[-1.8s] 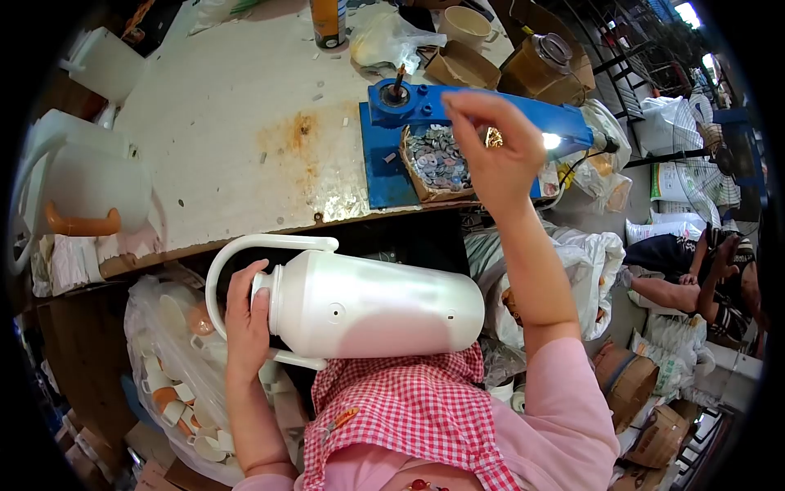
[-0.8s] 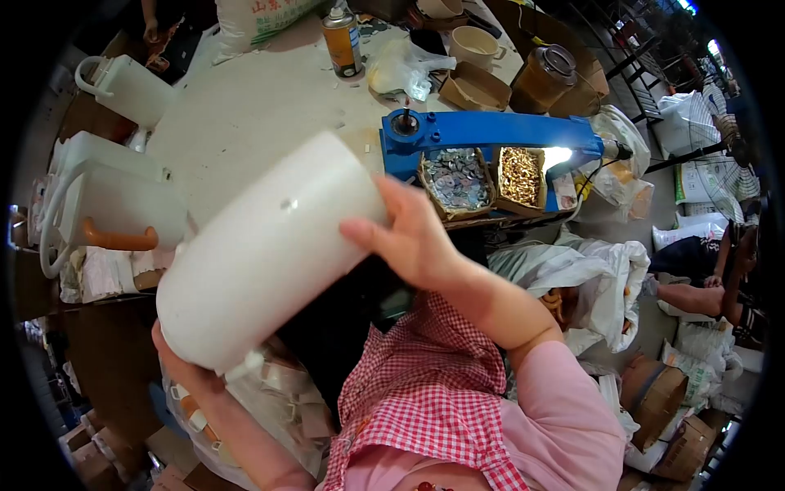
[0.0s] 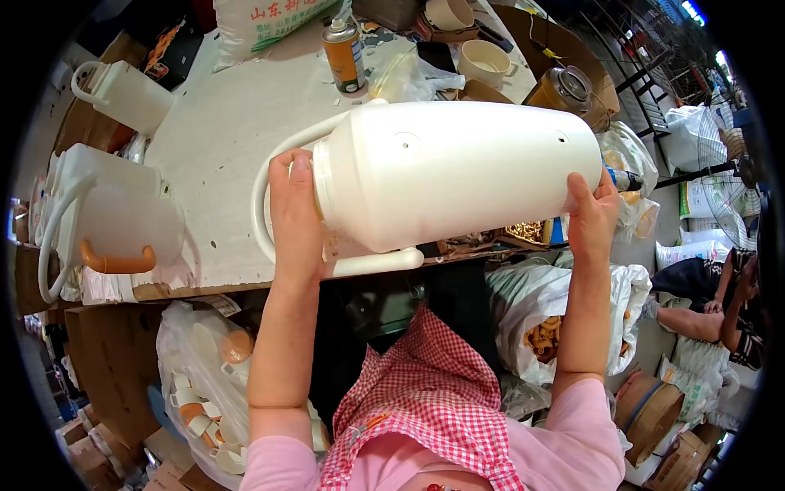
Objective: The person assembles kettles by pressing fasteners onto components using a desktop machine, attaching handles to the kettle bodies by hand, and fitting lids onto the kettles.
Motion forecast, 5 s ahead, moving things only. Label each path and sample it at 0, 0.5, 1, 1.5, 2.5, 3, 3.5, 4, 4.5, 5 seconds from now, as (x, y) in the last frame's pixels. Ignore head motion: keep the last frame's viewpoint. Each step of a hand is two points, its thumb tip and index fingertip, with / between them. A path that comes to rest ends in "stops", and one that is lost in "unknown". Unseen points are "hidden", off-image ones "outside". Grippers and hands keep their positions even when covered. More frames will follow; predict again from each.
white kettle body: (454, 172) (462, 172) (521, 178) (462, 159) (444, 151) (479, 161) (457, 198) (438, 217) (449, 208) (448, 201)
orange plastic handle: hidden hidden hidden hidden (578, 331) (599, 325) (528, 172) (494, 182) (420, 119) (420, 122)
left hand: (297, 157)/(315, 154) (313, 150)/(332, 150) (414, 142)/(404, 109) (403, 128)/(396, 105) (376, 119)/(370, 98) (395, 133)/(389, 106) (436, 166)/(402, 118) (423, 167)/(392, 130) (430, 168)/(399, 122) (431, 168)/(401, 119)
right hand: (572, 174)/(573, 154) (577, 175)/(578, 157) (588, 214)/(599, 210) (547, 315)/(548, 311) (566, 333)/(567, 334) (594, 327)/(599, 318) (416, 113)/(444, 125) (404, 111)/(432, 129) (389, 145)/(425, 119) (392, 140)/(427, 119)

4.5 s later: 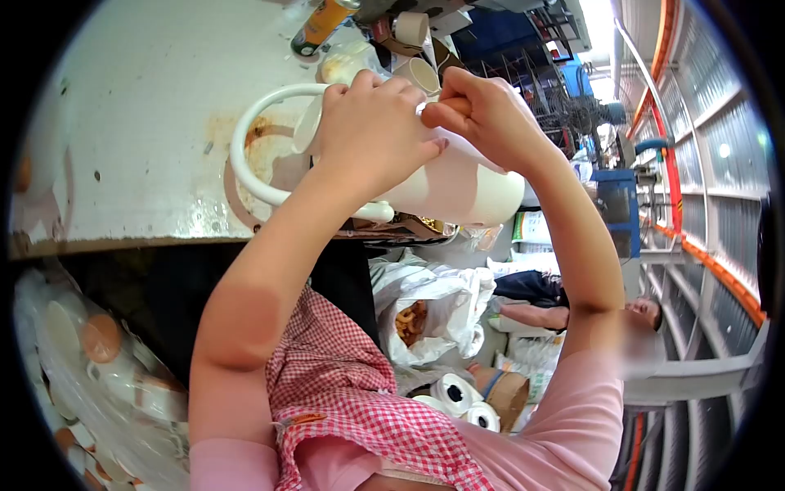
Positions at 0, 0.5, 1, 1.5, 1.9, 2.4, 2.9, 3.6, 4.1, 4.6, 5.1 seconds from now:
white kettle body: (435, 178) (437, 172) (455, 167) (454, 170) (456, 173) (328, 134) (229, 235) (245, 240) stops
orange plastic handle: (461, 108) (454, 109) (491, 119) (484, 119) (494, 110) outside (127, 148) (148, 182) stops
small brass rivet: hidden hidden hidden hidden hidden hidden (419, 200) (457, 133) (423, 121) stops
left hand: (436, 143)/(416, 100) (433, 143)/(423, 99) (440, 141)/(429, 108) (468, 127)/(437, 109) (485, 123)/(447, 106) outside/(289, 4) (74, 243)/(72, 264) (98, 265)/(88, 277) (108, 276)/(94, 281) (111, 279)/(95, 277) (111, 275)/(95, 273)
right hand: (430, 113)/(455, 109) (434, 111)/(453, 109) (545, 136)/(552, 137) (505, 167)/(497, 166) (503, 166)/(497, 164) (438, 205)/(433, 203) (419, 206)/(419, 202) (457, 137)/(450, 130) (433, 119)/(425, 116) (395, 193)/(390, 189) (402, 190)/(402, 185)

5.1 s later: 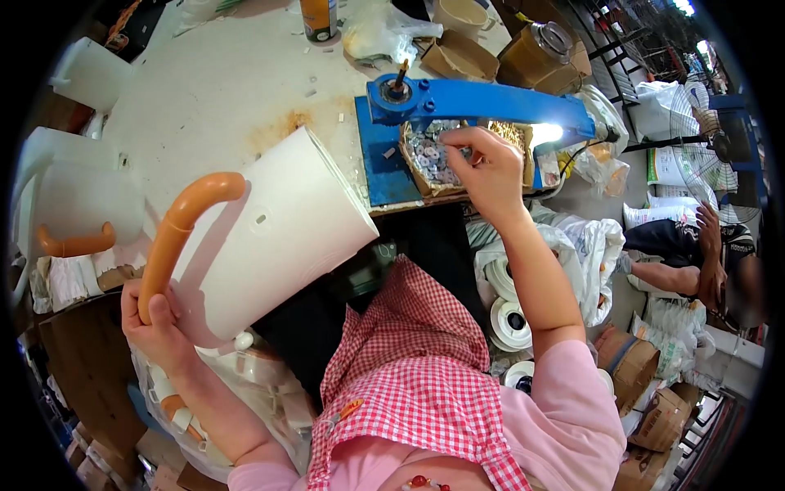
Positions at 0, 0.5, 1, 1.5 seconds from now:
white kettle body: (270, 238) (267, 236) (268, 190) (361, 90)
orange plastic handle: (174, 225) (175, 226) (161, 170) (291, 22)
small silver washer: (443, 142) (402, 59) (410, 65) hidden
left hand: (152, 298)/(157, 293) (152, 297)/(158, 292) (129, 233)/(131, 250) (251, 53)/(216, 75)
right hand: (446, 149)/(444, 143) (419, 71)/(420, 69) (373, 166)/(372, 146) (466, 91)/(440, 76)

